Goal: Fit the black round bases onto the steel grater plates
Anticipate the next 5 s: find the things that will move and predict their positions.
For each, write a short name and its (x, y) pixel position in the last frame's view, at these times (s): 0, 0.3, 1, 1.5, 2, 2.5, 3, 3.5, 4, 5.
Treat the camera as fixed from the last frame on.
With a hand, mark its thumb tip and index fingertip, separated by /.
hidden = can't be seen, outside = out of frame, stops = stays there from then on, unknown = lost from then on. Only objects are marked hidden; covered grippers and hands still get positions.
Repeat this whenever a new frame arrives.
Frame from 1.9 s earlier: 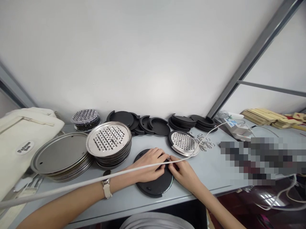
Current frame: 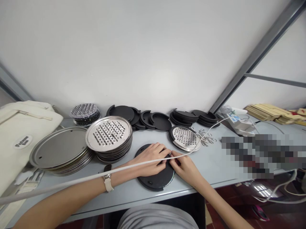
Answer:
left hand: (165, 160)/(172, 155) (165, 161)/(172, 156) (166, 161)/(172, 156) (165, 161)/(172, 156) (165, 161)/(171, 157) (165, 160)/(169, 158) (164, 160)/(166, 155) stops
right hand: (171, 159)/(171, 163) (171, 159)/(173, 164) (172, 160)/(174, 165) (171, 159)/(175, 165) (173, 159)/(177, 166) (171, 158)/(175, 164) (172, 159)/(176, 166) (172, 159)/(175, 167) (171, 157)/(172, 162) (171, 155)/(172, 162)

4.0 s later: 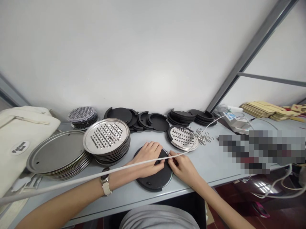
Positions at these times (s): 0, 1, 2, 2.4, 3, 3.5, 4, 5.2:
left hand: (162, 159)/(162, 154) (162, 160)/(162, 155) (162, 159)/(162, 155) (162, 159)/(162, 155) (163, 159)/(162, 154) (172, 180)/(166, 178) (174, 186)/(165, 185) (171, 192)/(160, 189)

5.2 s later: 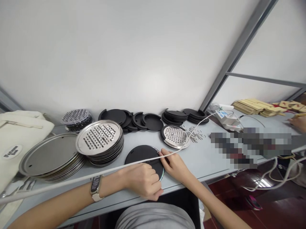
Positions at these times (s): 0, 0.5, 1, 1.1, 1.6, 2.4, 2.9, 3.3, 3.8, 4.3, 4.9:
left hand: (161, 188)/(151, 187) (161, 185)/(152, 185) (161, 183)/(151, 184) (161, 183)/(152, 184) (161, 183)/(152, 183) (161, 182)/(152, 183) (161, 182)/(152, 183) (161, 182)/(152, 183) (161, 182)/(152, 182) (161, 181)/(152, 182) (160, 176)/(151, 180)

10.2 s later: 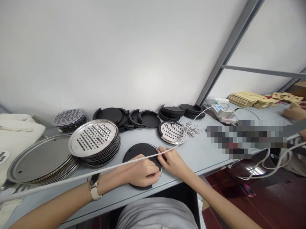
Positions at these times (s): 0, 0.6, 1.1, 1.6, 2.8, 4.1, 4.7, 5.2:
black round base: (143, 165) (143, 166) (143, 166) (143, 166) (141, 161) (142, 159) stops
white cable: (135, 161) (135, 161) (135, 161) (135, 161) (135, 161) (137, 167) (137, 168) (165, 199)
left hand: (158, 173)/(149, 177) (158, 173)/(148, 177) (157, 174)/(148, 178) (157, 174)/(149, 178) (154, 180)/(150, 175) (152, 166)/(164, 162) (153, 165)/(152, 167) (153, 180)/(174, 194)
right hand: (159, 153)/(160, 158) (160, 155)/(163, 160) (160, 155)/(164, 160) (159, 155)/(162, 159) (158, 153)/(158, 156) (158, 150)/(157, 152) (158, 150)/(158, 153) (158, 149)/(159, 154)

